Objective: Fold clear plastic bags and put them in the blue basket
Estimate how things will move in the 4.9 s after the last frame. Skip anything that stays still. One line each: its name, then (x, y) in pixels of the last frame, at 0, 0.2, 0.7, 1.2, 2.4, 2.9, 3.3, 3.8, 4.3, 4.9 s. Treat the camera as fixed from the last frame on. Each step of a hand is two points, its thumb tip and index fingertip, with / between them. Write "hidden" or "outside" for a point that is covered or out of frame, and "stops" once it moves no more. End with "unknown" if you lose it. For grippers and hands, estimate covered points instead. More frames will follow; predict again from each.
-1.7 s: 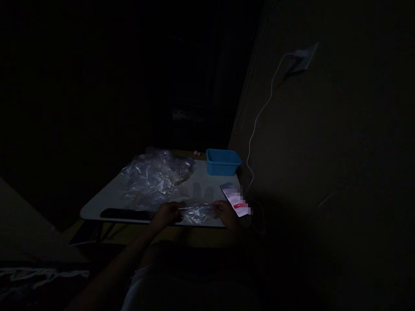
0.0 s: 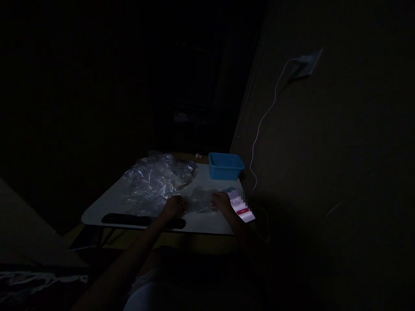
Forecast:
left hand: (186, 203)/(186, 205) (186, 202)/(185, 203) (183, 204)/(181, 203) (186, 205)/(183, 202) (186, 212)/(187, 205) (187, 211)/(188, 204) (186, 212)/(187, 206) (187, 210)/(187, 210) (213, 235)/(215, 220) (211, 232)/(212, 219)
right hand: (212, 195)/(211, 199) (214, 201)/(214, 201) (213, 204)/(216, 199) (213, 206)/(216, 200) (216, 207)/(216, 199) (213, 209)/(215, 195) (216, 212)/(218, 199) (219, 212)/(219, 203) (219, 213)/(217, 204) (218, 209)/(217, 201)

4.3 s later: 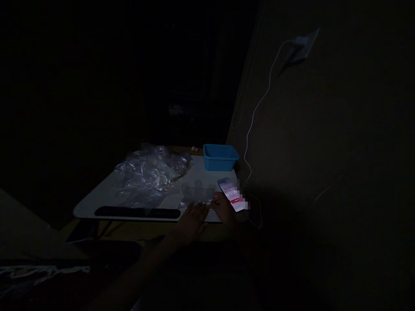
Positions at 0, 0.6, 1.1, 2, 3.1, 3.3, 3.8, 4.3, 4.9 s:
left hand: (207, 223)/(210, 209) (206, 220)/(207, 208) (205, 223)/(209, 211) (206, 226)/(209, 211) (207, 228)/(210, 210) (206, 227)/(208, 208) (206, 226)/(207, 208) (205, 221)/(204, 204) (192, 213)/(189, 203)
right hand: (213, 202)/(212, 194) (213, 199)/(212, 191) (210, 190)/(208, 185) (210, 189)/(206, 185) (210, 190)/(209, 183) (213, 199)/(213, 187) (213, 206)/(213, 195) (215, 199)/(213, 191) (212, 197)/(210, 189)

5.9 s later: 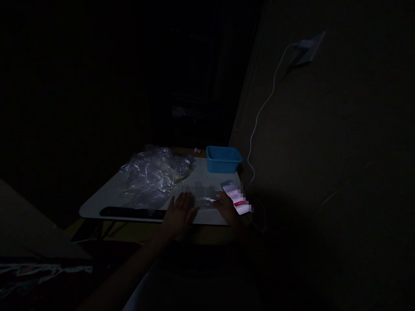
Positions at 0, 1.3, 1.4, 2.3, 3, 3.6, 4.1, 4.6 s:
left hand: (195, 209)/(193, 197) (195, 203)/(191, 192) (196, 201)/(195, 190) (197, 196)/(194, 187) (197, 196)/(195, 187) (201, 194)/(203, 187) (198, 197)/(200, 188) (193, 200)/(190, 190)
right hand: (215, 203)/(214, 194) (203, 205)/(208, 191) (203, 205)/(208, 191) (209, 198)/(208, 188) (204, 199)/(210, 189) (205, 198)/(210, 188) (205, 198)/(210, 188) (210, 195)/(212, 185)

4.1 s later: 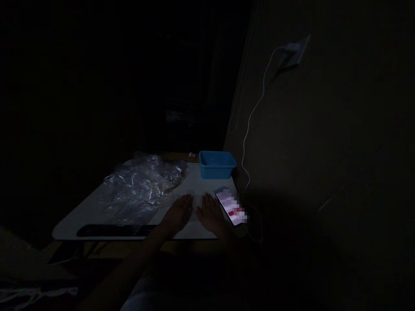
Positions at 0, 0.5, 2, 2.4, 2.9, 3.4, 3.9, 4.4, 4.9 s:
clear plastic bag: (195, 206) (193, 207) (193, 207) (192, 209) (188, 219) (190, 223) (186, 223) (185, 218) (188, 213)
left hand: (190, 207)/(191, 197) (184, 211)/(181, 199) (185, 217)/(190, 213) (196, 231)/(198, 218) (182, 240)/(189, 232) (175, 235)/(184, 232) (169, 229)/(177, 226) (173, 224)/(172, 230) (175, 215)/(174, 215)
right hand: (197, 208)/(203, 197) (202, 204)/(204, 193) (205, 208)/(202, 199) (210, 206)/(206, 197) (212, 209)/(207, 199) (206, 228)/(200, 218) (200, 228)/(195, 223) (202, 220)/(197, 220) (201, 212)/(199, 203)

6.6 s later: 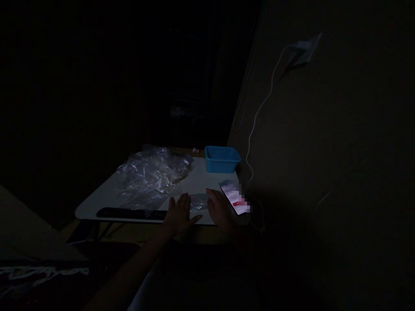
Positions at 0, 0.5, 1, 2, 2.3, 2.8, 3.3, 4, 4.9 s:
clear plastic bag: (197, 201) (196, 201) (198, 202) (198, 202) (199, 202) (196, 203) (199, 202) (196, 200) (192, 208)
left hand: (200, 216)/(192, 198) (197, 218)/(193, 200) (199, 217)/(191, 198) (200, 218)/(191, 198) (200, 218)/(191, 198) (193, 213)/(191, 198) (193, 212)/(190, 198) (193, 209)/(185, 204) (186, 225)/(188, 224)
right hand: (209, 199)/(205, 189) (190, 210)/(188, 200) (201, 209)/(205, 197) (204, 208)/(206, 197) (205, 205)/(211, 196) (196, 208)/(199, 197) (208, 204)/(211, 194) (213, 207)/(209, 198) (201, 229)/(197, 214)

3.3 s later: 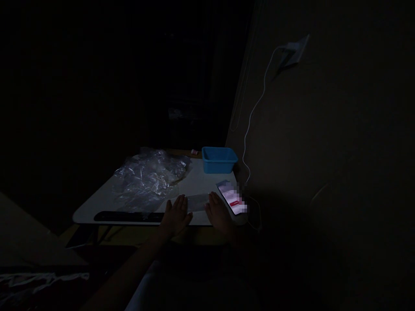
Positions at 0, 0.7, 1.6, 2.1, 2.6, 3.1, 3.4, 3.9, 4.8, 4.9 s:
clear plastic bag: (196, 203) (193, 201) (189, 210) (191, 211) (192, 208) stops
left hand: (190, 213)/(188, 199) (190, 210)/(182, 205) (183, 226)/(185, 225) (185, 224)/(188, 219) (185, 219)/(189, 216) (187, 213)/(187, 203) (188, 213)/(184, 199) (186, 210)/(184, 199) (185, 209)/(185, 204) (182, 206)/(183, 202)
right hand: (205, 205)/(208, 195) (209, 207)/(205, 198) (198, 230)/(194, 215) (201, 219)/(195, 220) (204, 216)/(198, 212) (203, 209)/(199, 207) (205, 207)/(201, 208) (205, 206)/(201, 199) (203, 205)/(201, 203) (203, 204)/(201, 204)

